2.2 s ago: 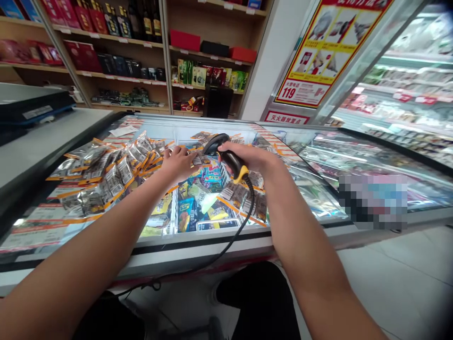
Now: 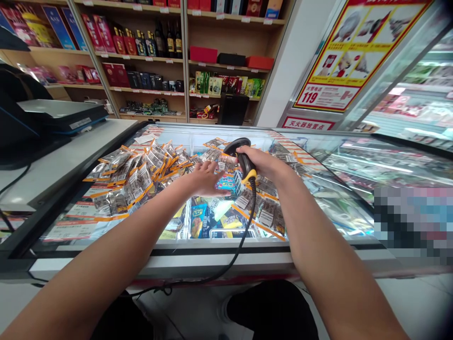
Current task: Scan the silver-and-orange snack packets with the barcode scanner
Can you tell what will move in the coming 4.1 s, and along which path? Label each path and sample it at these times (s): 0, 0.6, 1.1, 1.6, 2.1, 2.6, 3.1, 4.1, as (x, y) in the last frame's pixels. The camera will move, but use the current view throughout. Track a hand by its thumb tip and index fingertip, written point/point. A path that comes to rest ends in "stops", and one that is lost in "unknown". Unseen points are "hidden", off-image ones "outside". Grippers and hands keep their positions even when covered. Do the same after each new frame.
black and yellow barcode scanner: (243, 158) (236, 153) (233, 154) (236, 152) (222, 144) (251, 142) (253, 145) (247, 160)
silver-and-orange snack packet: (222, 164) (172, 181) (172, 181) (172, 181) (172, 181) hidden hidden hidden
silver-and-orange snack packet: hidden (212, 162) (211, 162) (211, 161) (203, 163) (193, 158) hidden hidden
silver-and-orange snack packet: (216, 144) (216, 144) (216, 144) (216, 144) (216, 144) (216, 144) (216, 145) (191, 153)
left hand: (234, 194)/(227, 171) (237, 197)/(228, 171) (237, 198)/(227, 174) (236, 198)/(227, 172) (238, 199)/(227, 170) (221, 179)/(199, 174) (219, 151)/(215, 144) (231, 191)/(225, 167)
right hand: (235, 149)/(235, 160) (231, 144)/(229, 155) (228, 144)/(225, 155) (231, 142)/(226, 152) (218, 136)/(217, 143) (251, 132)/(246, 139) (251, 132)/(245, 142) (237, 146)/(238, 158)

